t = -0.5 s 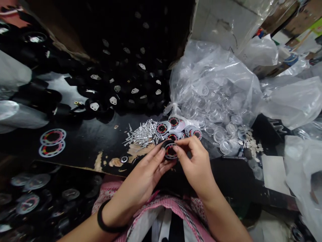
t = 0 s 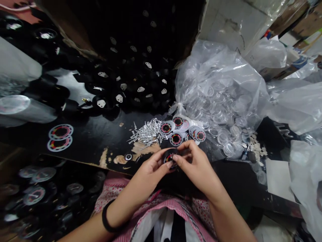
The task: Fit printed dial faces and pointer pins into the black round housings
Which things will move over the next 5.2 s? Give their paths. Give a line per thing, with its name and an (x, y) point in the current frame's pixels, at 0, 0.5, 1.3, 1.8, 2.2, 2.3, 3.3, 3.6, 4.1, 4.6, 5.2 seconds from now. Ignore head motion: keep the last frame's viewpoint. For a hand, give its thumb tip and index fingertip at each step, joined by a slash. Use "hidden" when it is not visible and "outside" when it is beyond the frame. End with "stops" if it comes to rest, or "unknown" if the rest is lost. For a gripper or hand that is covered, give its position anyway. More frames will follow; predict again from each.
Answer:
black round housing: (171, 159) (144, 151) (150, 144) (168, 148) (165, 155) (164, 155) (182, 157) (184, 157) (184, 157) (189, 155) (175, 153)
printed dial face: (171, 161) (145, 151) (150, 145) (169, 150) (173, 152) (174, 152) (182, 156) (184, 156) (184, 157) (189, 155) (175, 153)
silver pointer pin: hidden hidden (171, 149) (168, 153) (168, 160) (169, 160) (181, 157) (183, 156) (184, 157) (188, 155) hidden
metal rod tool: (237, 161) (237, 161) (237, 161) (237, 161) (237, 161) (237, 161) (213, 163) (202, 164) (245, 161) (250, 164) (250, 164)
left hand: (174, 161)/(175, 151) (147, 150)/(149, 144) (153, 143)/(155, 136) (170, 152)/(168, 144) (168, 160)/(168, 147) (166, 161)/(167, 148) (180, 155)/(185, 153) (182, 156)/(184, 153) (179, 154)/(183, 154) (190, 152)/(188, 149) (177, 150)/(175, 148)
right hand: (174, 156)/(178, 153) (168, 136)/(170, 136) (172, 150)/(173, 155) (173, 152)/(173, 157) (173, 157)/(175, 168) (171, 158)/(174, 168) (192, 155)/(189, 165) (193, 171)/(195, 184) (255, 158)/(252, 156) (217, 163)/(211, 161) (178, 151)/(176, 152)

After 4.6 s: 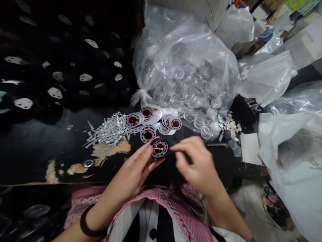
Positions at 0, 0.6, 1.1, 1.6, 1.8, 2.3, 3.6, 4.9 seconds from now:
black round housing: (159, 149) (144, 148) (123, 147) (120, 163) (131, 160) (147, 141) hidden hidden
printed dial face: (159, 149) (144, 148) (134, 155) (120, 163) (131, 159) (147, 140) hidden hidden
left hand: (158, 145)/(160, 141) (146, 146)/(145, 144) (118, 154)/(138, 135) (116, 166)/(131, 150) (128, 156)/(133, 147) (140, 137)/(150, 132) unknown
right hand: (189, 150)/(182, 150) (147, 146)/(146, 148) unknown

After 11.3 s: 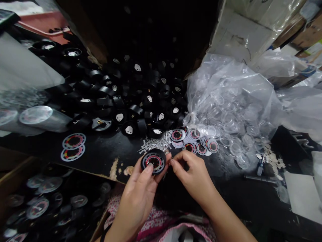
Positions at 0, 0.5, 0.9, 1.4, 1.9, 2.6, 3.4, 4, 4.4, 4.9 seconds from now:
black round housing: (153, 162) (171, 161) (169, 166) (173, 168) (173, 173) (172, 177) (170, 183) (170, 184) (171, 188) (162, 166)
printed dial face: (153, 163) (173, 164) (173, 168) (179, 171) hidden hidden hidden hidden hidden (165, 168)
silver pointer pin: (170, 161) (173, 166) (173, 171) (177, 174) hidden hidden hidden hidden hidden (162, 168)
left hand: (151, 159)/(156, 154) (172, 164)/(171, 152) (175, 170)/(172, 161) (179, 175)/(172, 163) (175, 181)/(174, 167) (169, 184)/(172, 167) (167, 189)/(171, 170) (168, 190)/(172, 171) (168, 193)/(173, 172) (167, 168)/(165, 158)
right hand: (172, 160)/(173, 166) (178, 165)/(176, 171) (178, 170)/(179, 181) (182, 172)/(180, 180) (184, 177)/(182, 188) (182, 180)/(180, 188) (181, 182)/(182, 193) (182, 186)/(180, 196) (183, 188)/(182, 202) (203, 177)/(205, 187)

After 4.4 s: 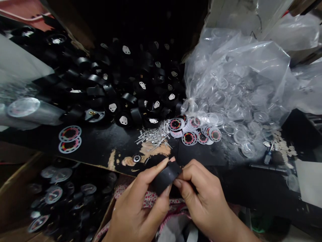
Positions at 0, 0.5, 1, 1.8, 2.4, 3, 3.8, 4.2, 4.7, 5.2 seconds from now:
metal rod tool: (268, 168) (268, 168) (255, 166) (209, 160) (246, 164) (279, 167) (273, 165) stops
black round housing: (166, 177) (159, 156) (201, 161) (200, 161) (198, 162) (195, 157) (186, 155) (188, 156) (190, 167) hidden
printed dial face: hidden (159, 158) (201, 161) (200, 161) (198, 162) (195, 157) (187, 157) (188, 156) hidden hidden
silver pointer pin: hidden (160, 158) (200, 160) (199, 160) (198, 161) (195, 157) (186, 156) (188, 155) hidden hidden
clear plastic cover: hidden hidden hidden hidden hidden hidden hidden (224, 128) (190, 171) hidden
left hand: (164, 183)/(168, 162) (164, 157)/(163, 148) (194, 155)/(202, 158) (198, 155)/(201, 156) (197, 155)/(202, 155) (190, 153)/(195, 152) (184, 154)/(184, 147) (181, 150)/(190, 153) (198, 168)/(196, 153) (109, 184)/(102, 166)
right hand: (178, 178)/(178, 192) (201, 167)/(204, 176) (267, 161)/(267, 160) (217, 172)/(214, 184) (235, 162)/(227, 169) (279, 163)/(272, 155) (201, 142)/(197, 140) (220, 131)/(215, 123) (201, 147)/(197, 160) (174, 159)/(171, 162)

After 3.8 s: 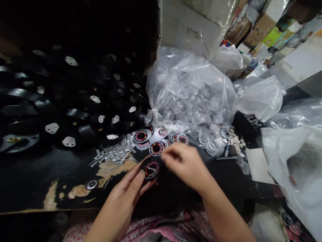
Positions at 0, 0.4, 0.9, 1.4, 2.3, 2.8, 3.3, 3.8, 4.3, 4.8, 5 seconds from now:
black round housing: (150, 168) (153, 168) (152, 180) hidden hidden hidden hidden hidden hidden hidden hidden
clear plastic cover: hidden (183, 134) (152, 184) hidden hidden hidden hidden hidden hidden hidden hidden
black round housing: hidden hidden hidden hidden (87, 172) (121, 174) (124, 175) (138, 173) (137, 181) (100, 183) (107, 173)
printed dial face: hidden (155, 148) (155, 148) (155, 148) (157, 147) (167, 148) (146, 167) (139, 176) (138, 183) (100, 183) (107, 174)
left hand: (147, 168)/(150, 159) (144, 164)/(155, 165) (161, 179)/(160, 164) (38, 236)/(24, 213) (85, 174)/(85, 163) (108, 169)/(125, 162) (107, 174)/(122, 161) (132, 175)/(138, 161) (137, 183)/(139, 169) (100, 182)/(105, 173) (106, 174)/(112, 169)
right hand: (165, 151)/(161, 149) (180, 138)/(175, 131) (159, 157)/(159, 171) (133, 176)/(131, 180) (156, 151)/(157, 139) (168, 142)/(170, 144) (145, 167)/(147, 162) (144, 167)/(143, 167) (145, 175)/(146, 171) (134, 158)/(135, 159) (133, 164)/(131, 167)

